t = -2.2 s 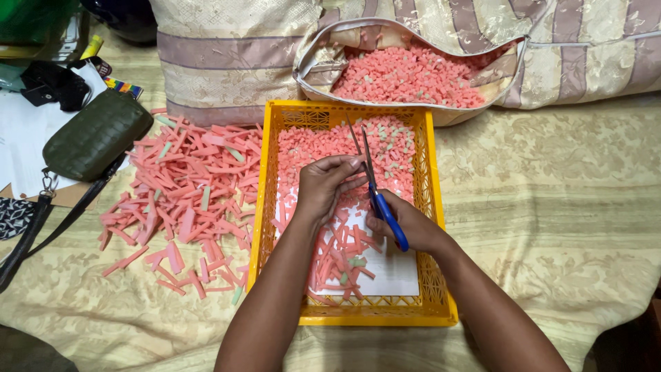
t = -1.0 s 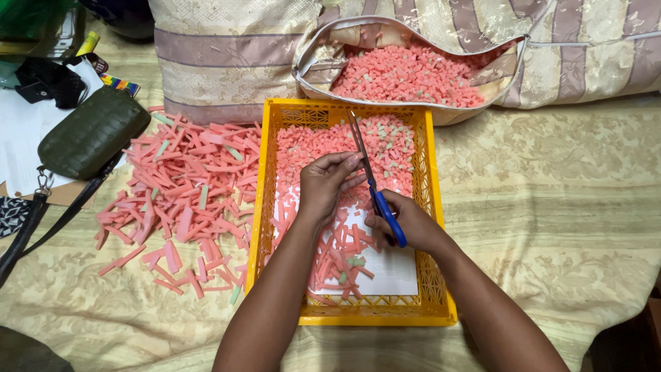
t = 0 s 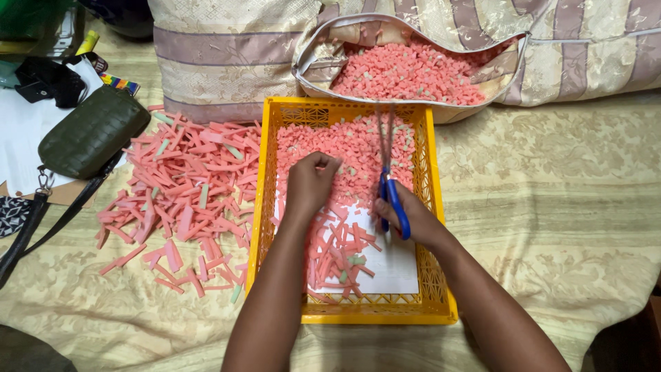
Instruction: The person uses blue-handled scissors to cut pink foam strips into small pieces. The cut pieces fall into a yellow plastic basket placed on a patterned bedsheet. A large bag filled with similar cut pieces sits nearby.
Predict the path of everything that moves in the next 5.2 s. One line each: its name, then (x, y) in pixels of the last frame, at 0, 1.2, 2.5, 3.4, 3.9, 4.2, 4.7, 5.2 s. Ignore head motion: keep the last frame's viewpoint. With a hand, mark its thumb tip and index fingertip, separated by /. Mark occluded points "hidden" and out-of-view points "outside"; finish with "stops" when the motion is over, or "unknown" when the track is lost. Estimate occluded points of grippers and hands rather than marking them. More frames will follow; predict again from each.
blue-handled scissors: (387, 178) (388, 176) (374, 185) stops
wide pink foam strip: hidden (333, 166) (351, 155) stops
left hand: (339, 161)/(333, 164) (336, 162)/(333, 158) (345, 158)/(348, 158) (350, 161)/(352, 162) (351, 160)/(355, 162) stops
right hand: (374, 201)/(375, 200) (376, 197)/(372, 195) (367, 216)/(369, 212) (367, 219)/(366, 209) (367, 220)/(364, 204) (366, 220)/(369, 212) stops

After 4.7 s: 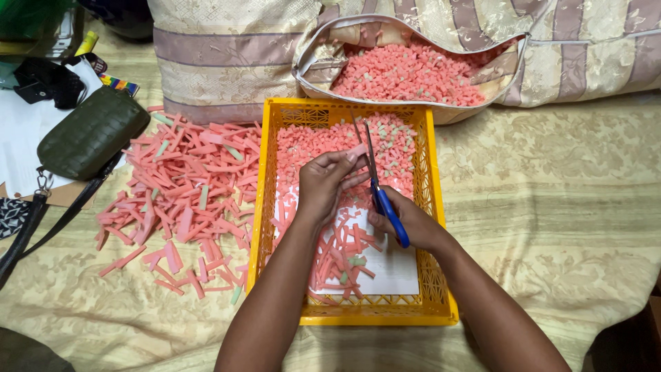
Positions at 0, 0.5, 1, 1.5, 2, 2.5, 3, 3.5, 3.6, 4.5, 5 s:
blue-handled scissors: (376, 188) (373, 187) (373, 188) (374, 188) (373, 187) (372, 187) (406, 163) (426, 156) (424, 151) (427, 154) (428, 157)
left hand: (348, 157)/(354, 155) (350, 159)/(356, 157) (353, 159)/(359, 158) (353, 157)/(358, 154) (352, 157)/(358, 155) (354, 159)/(357, 157) (343, 161)/(342, 155) (377, 177)/(385, 153) (383, 169)/(392, 147) (337, 200)/(345, 194) (349, 231)/(349, 220)
right hand: (368, 216)/(371, 210) (366, 219)/(368, 213) (366, 220)/(366, 207) (366, 218)/(370, 211) (366, 220)/(369, 214) (365, 220)/(367, 209) (405, 180)/(385, 178) (441, 163)/(393, 166) (435, 165)/(390, 167) (428, 168)/(395, 168) (426, 175)/(395, 170)

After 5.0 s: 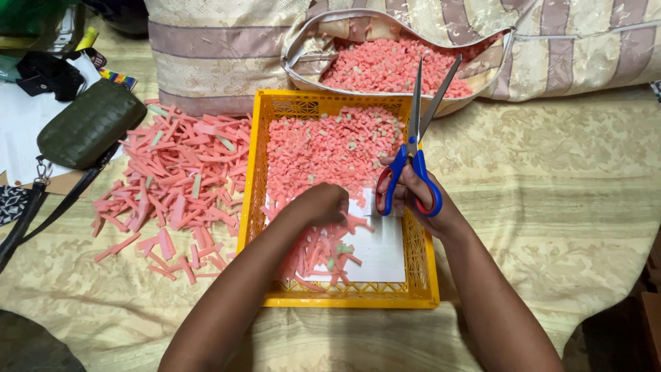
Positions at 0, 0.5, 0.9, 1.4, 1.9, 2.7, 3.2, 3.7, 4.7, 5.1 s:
blue-handled scissors: (412, 148) (389, 167) (365, 175) (362, 175) (362, 174) (358, 178) stops
pink foam strip: (342, 215) (335, 146) (342, 144) (339, 149) (342, 151) stops
left hand: (341, 223)/(341, 212) (339, 146)/(340, 143) (328, 146)/(331, 147) (337, 153)/(337, 144) (339, 152)/(343, 150) (332, 153)/(333, 154) (335, 154)/(339, 154) stops
right hand: (409, 165)/(382, 161) (374, 187)/(371, 191) (355, 199)/(356, 194) (351, 205)/(357, 194) (349, 207)/(359, 187) (349, 206)/(352, 200) (351, 205)/(351, 197) (349, 209)/(350, 196) (349, 211)/(354, 205) (349, 211)/(348, 192)

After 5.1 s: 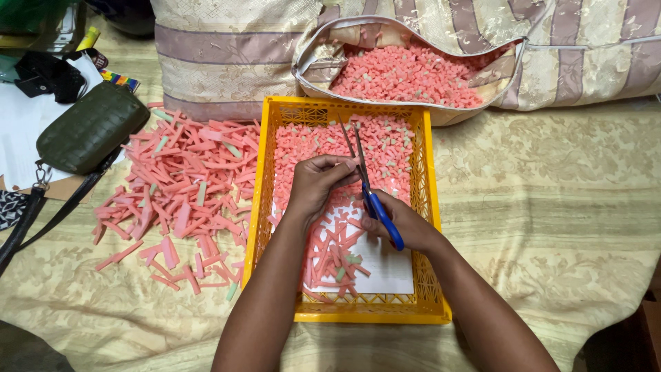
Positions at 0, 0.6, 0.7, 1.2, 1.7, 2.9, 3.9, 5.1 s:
blue-handled scissors: (368, 190) (366, 189) (366, 187) (369, 187) (368, 188) (369, 186) (413, 161) (374, 182)
pink foam strip: hidden hidden hidden hidden hidden hidden (343, 186) (350, 151)
left hand: (349, 164)/(352, 161) (351, 165)/(353, 161) (350, 163)/(350, 157) (349, 162)/(354, 159) (349, 161)/(353, 158) (350, 158)/(355, 155) (349, 184)/(349, 187) (339, 154)/(342, 153)
right hand: (360, 220)/(356, 201) (357, 222)/(357, 206) (359, 219)/(361, 209) (361, 216)/(360, 204) (360, 217)/(361, 207) (361, 215)/(358, 205) (406, 172)/(389, 170) (364, 207)/(366, 207)

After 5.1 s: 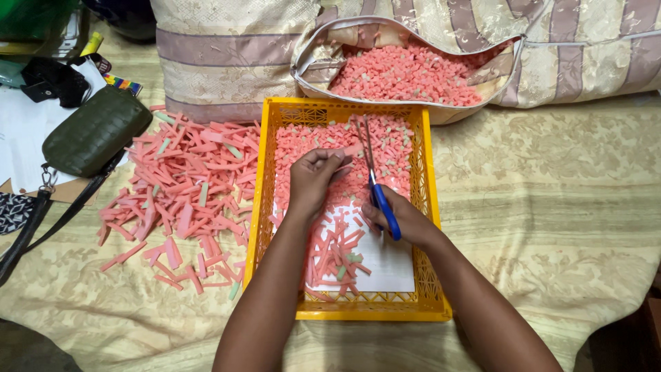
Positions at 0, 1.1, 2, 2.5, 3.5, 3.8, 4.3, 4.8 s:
right hand: (364, 207)/(366, 206) (360, 214)/(362, 209) (362, 214)/(360, 207) (360, 216)/(360, 205) stops

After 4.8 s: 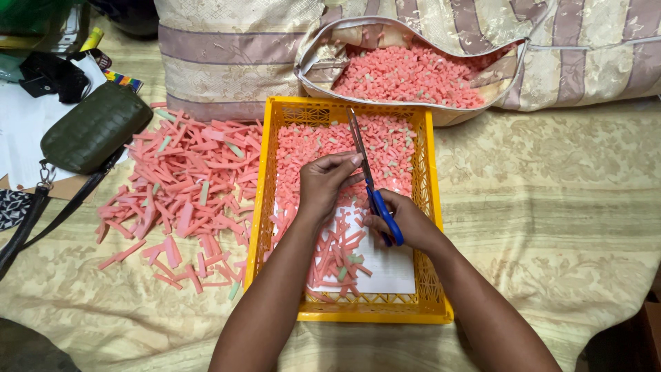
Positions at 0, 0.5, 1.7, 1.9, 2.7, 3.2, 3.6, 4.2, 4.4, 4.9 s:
blue-handled scissors: (370, 185) (370, 187) (416, 159) (416, 159) (373, 184) stops
long pink foam strip: hidden hidden (365, 204) (355, 184) (353, 154) stops
left hand: (353, 160)/(356, 156) (353, 160)/(358, 157) (363, 203)/(364, 202) (363, 182)/(363, 179) (342, 158)/(341, 160) (342, 159)/(342, 160) (344, 160)/(344, 162) stops
right hand: (363, 220)/(367, 212) (362, 219)/(362, 206) (404, 174)/(391, 169) (403, 175)/(392, 170) (366, 209)/(364, 209) (361, 214)/(364, 210) (363, 213)/(364, 207) stops

